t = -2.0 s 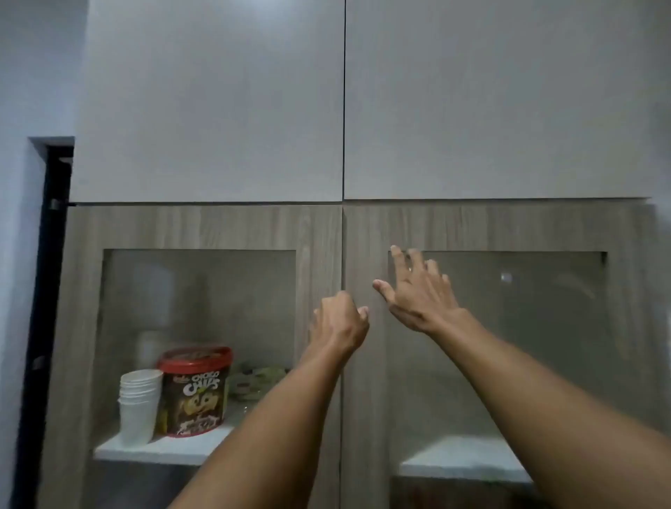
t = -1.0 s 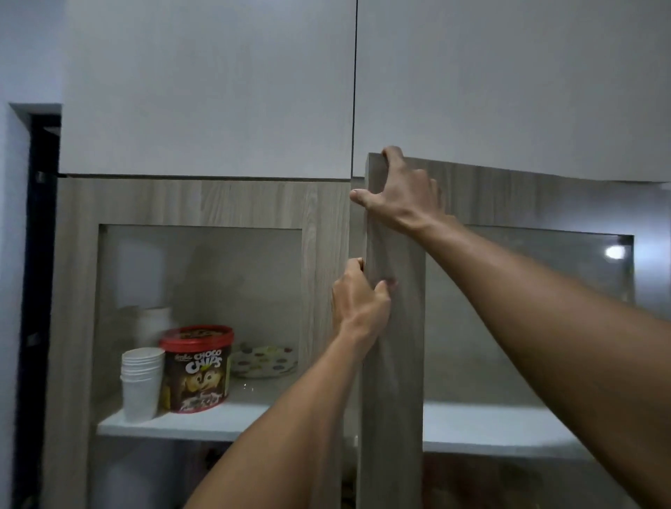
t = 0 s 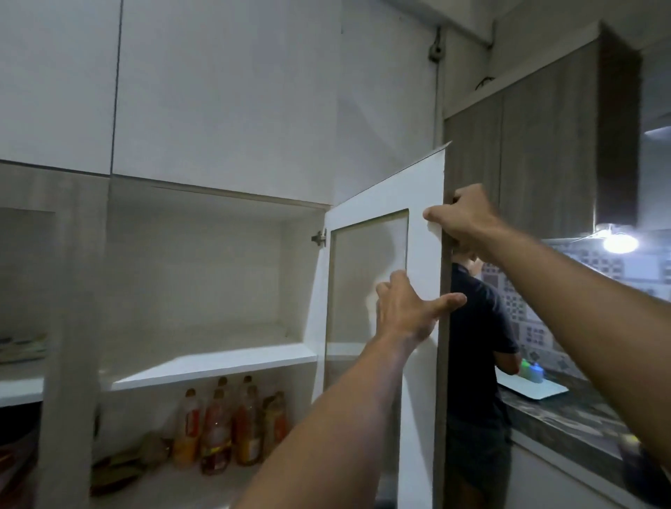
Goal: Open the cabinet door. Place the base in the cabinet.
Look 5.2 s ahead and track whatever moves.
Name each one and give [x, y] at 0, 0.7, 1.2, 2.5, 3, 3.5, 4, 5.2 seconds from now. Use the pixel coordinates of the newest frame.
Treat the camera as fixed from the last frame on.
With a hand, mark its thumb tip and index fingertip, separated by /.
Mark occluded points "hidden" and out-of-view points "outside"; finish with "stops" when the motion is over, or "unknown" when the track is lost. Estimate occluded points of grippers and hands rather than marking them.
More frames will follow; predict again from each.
wood-framed glass cabinet door: [383, 352] [438, 350] [375, 353] stops
round black kettle base: hidden hidden outside outside outside [46, 393] [188, 333] [197, 340]
round black kettle base: hidden hidden outside outside outside [169, 365] [251, 324] [234, 332]
left hand: [468, 293]/[411, 271] [493, 306]/[479, 283] [229, 386]/[198, 370] outside outside [68, 442]/[54, 369] [198, 367]/[185, 323] [206, 355]/[183, 330]
right hand: [427, 215]/[437, 221] [523, 233]/[538, 209] [268, 370]/[271, 341] outside outside [176, 404]/[179, 353] [251, 353]/[252, 317] [234, 351]/[244, 324]

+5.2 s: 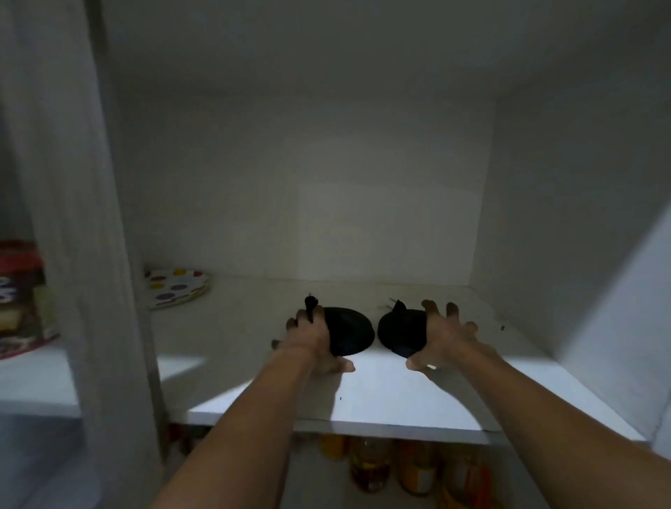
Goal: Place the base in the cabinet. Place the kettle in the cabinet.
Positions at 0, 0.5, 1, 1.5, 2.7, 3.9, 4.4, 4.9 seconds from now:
round black kettle base: [339, 332] [331, 345] stops
round black kettle base: [410, 331] hidden hidden hidden [422, 351] stops
steel kettle with black handle: hidden hidden hidden hidden hidden [324, 258] [337, 268] [334, 280]
steel kettle with black handle: hidden hidden hidden hidden hidden [444, 267] [433, 272] [427, 284]
left hand: [354, 366]/[317, 303] outside unknown
right hand: [407, 366]/[424, 305] outside/[59, 473] unknown

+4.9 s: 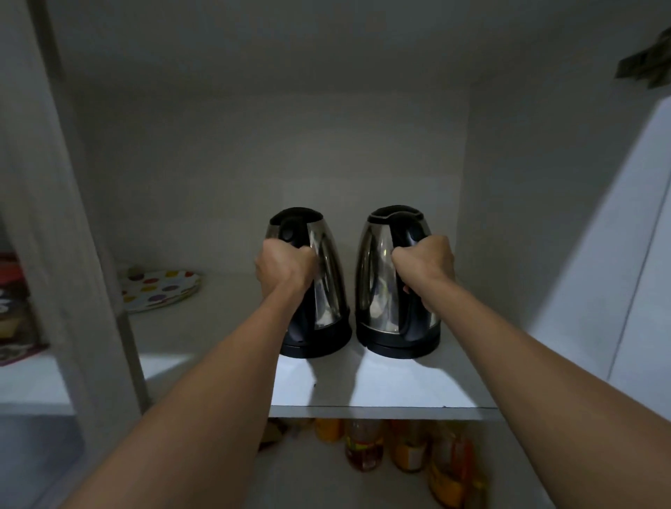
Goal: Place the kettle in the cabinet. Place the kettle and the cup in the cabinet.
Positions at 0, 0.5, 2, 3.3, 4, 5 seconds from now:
round black kettle base: [312, 343] [312, 343] [333, 289] hidden hidden hidden
round black kettle base: [397, 343] [397, 343] [388, 285] hidden hidden hidden
steel kettle with black handle: [305, 275] [302, 274] [327, 242] hidden hidden [327, 241]
steel kettle with black handle: [396, 273] [392, 276] [389, 239] hidden hidden hidden
left hand: [301, 253]/[305, 257] [304, 272]/[298, 276] [338, 287]/[309, 283] unknown
right hand: [397, 254]/[397, 256] [395, 270]/[401, 274] [388, 292]/[418, 286] unknown

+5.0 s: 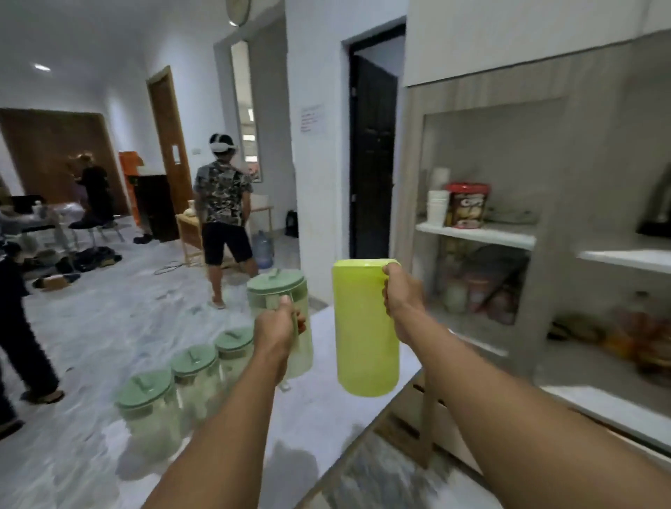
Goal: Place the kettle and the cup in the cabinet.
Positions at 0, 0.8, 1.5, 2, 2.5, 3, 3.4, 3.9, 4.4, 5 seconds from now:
large lime-yellow pitcher: [366, 326] outside outside [638, 196] [628, 190] [626, 192] stops
small jug with green lid: [281, 320] [653, 223] [605, 204] [584, 199] stops
left hand: [284, 295]/[303, 311] outside [621, 187]/[606, 201] [584, 187]/[579, 196] [583, 181]/[569, 194] [584, 181]/[573, 199] [617, 184]/[598, 196] [605, 192]/[589, 207] [424, 239]/[410, 254] [177, 378]/[173, 396]
right hand: [385, 267]/[384, 283] outside outside [653, 170]/[657, 179] [645, 161]/[639, 179] [642, 165]/[637, 179] [661, 182]/[664, 192] [643, 192]/[642, 202] [462, 237]/[476, 255] [240, 354]/[255, 363]

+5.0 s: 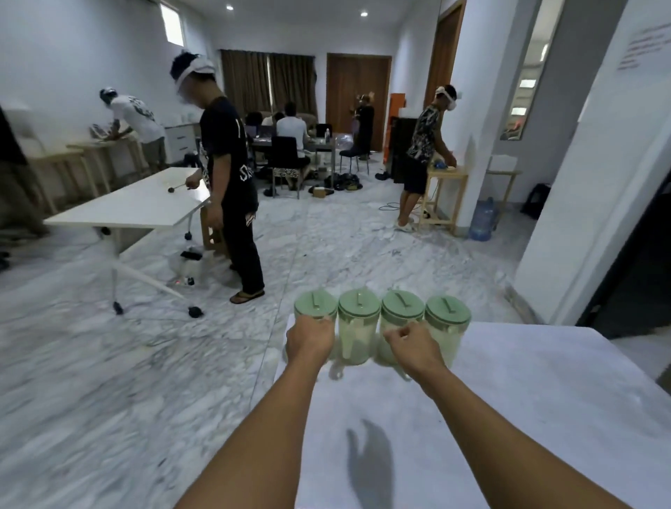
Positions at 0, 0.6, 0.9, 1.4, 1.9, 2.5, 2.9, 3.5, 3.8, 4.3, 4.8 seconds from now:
small jug with green lid: [316, 320] [314, 318] [297, 302] [414, 273] hidden hidden hidden hidden hidden hidden hidden
small jug with green lid: [358, 325] [357, 316] [344, 311] [521, 344] hidden hidden hidden hidden hidden hidden hidden
left hand: [323, 316]/[317, 328] [322, 315]/[325, 329] [293, 280]/[304, 297] [410, 234]/[415, 262] unknown
right hand: [386, 329]/[395, 348] [338, 314]/[334, 324] [345, 294]/[327, 309] [544, 312]/[504, 324] unknown

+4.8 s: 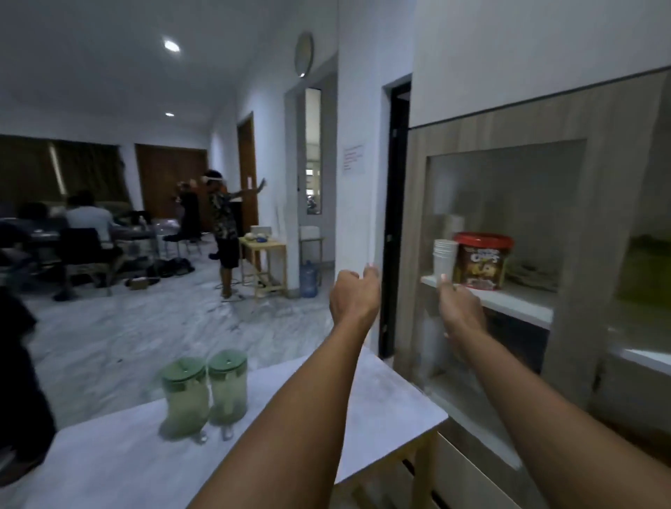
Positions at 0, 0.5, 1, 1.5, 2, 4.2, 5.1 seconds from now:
small jug with green lid: [186, 397] [186, 397] [183, 390] [182, 394] [270, 333] [661, 270] [637, 263]
small jug with green lid: [228, 386] [228, 386] [226, 380] [228, 389] [327, 350] outside outside
left hand: [368, 259]/[362, 282] [168, 323]/[168, 346] [189, 373]/[184, 394] [185, 365]/[190, 377] [267, 326]/[264, 326] [669, 252]/[661, 269] outside
right hand: [444, 273]/[438, 290] [249, 323]/[252, 340] [227, 366]/[230, 389] [228, 361]/[218, 379] [328, 333]/[318, 347] outside outside

